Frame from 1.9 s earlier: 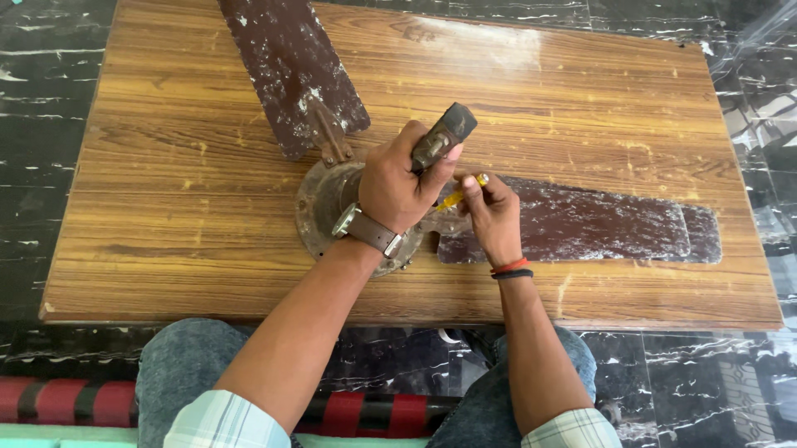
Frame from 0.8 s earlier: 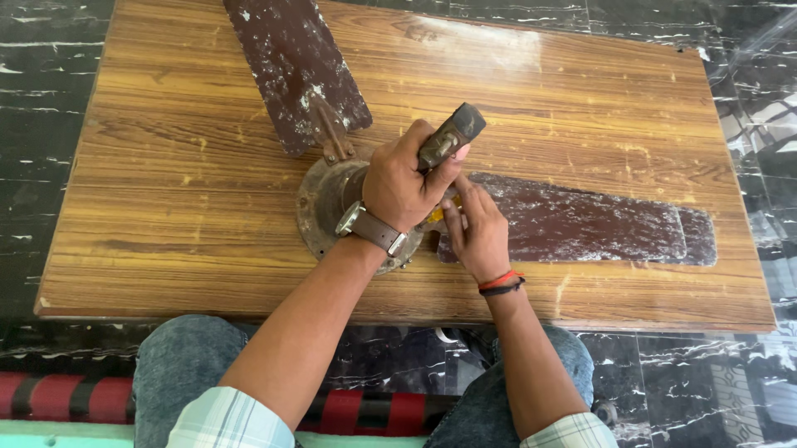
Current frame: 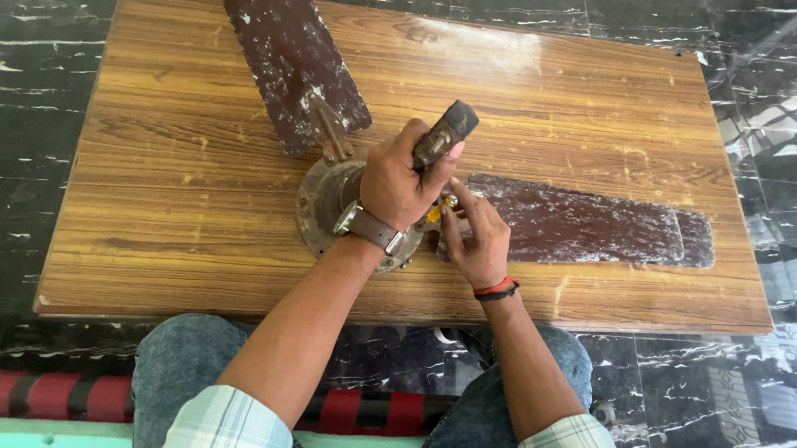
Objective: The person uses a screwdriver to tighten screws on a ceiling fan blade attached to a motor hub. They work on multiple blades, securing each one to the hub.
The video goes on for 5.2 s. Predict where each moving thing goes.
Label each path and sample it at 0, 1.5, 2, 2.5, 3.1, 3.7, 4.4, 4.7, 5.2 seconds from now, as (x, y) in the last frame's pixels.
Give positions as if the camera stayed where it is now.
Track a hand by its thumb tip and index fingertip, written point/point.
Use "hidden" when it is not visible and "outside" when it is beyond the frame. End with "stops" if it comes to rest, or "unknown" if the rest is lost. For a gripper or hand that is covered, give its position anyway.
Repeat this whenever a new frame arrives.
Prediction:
right hand: (445, 209)/(453, 178) (455, 212)/(448, 182) (444, 208)/(446, 191) (444, 206)/(446, 190) (446, 206)/(450, 192) (439, 209)/(433, 198) (440, 211)/(443, 181) (437, 212)/(445, 181) (452, 206)/(452, 169)

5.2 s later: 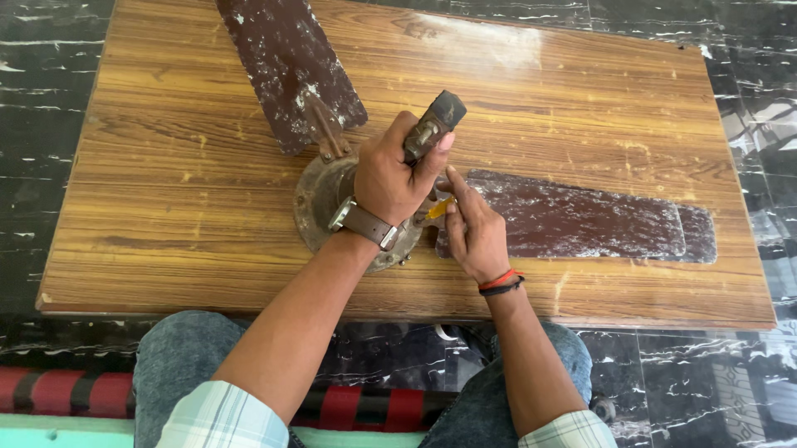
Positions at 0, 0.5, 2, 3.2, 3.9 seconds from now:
right hand: (452, 202)/(451, 166) (439, 206)/(442, 176) (434, 211)/(438, 192) (432, 213)/(443, 196) (440, 213)/(437, 183)

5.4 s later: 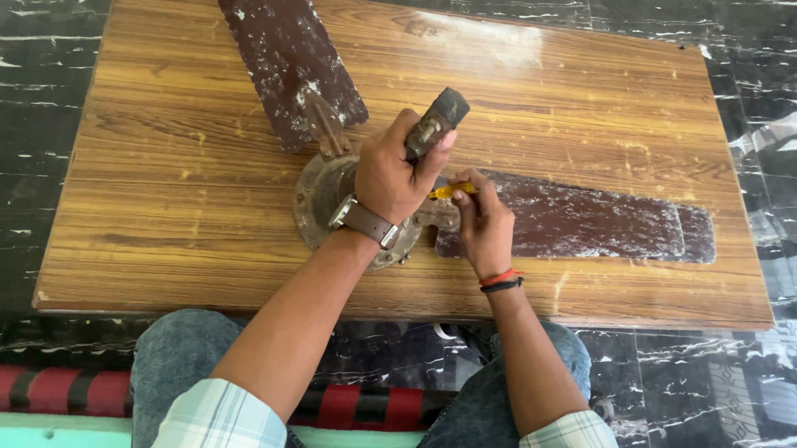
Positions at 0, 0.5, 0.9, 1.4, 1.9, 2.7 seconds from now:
right hand: (460, 191)/(465, 174) (454, 194)/(461, 175) (455, 189)/(460, 160) (446, 190)/(456, 171) (452, 192)/(457, 167) (447, 192)/(451, 160)

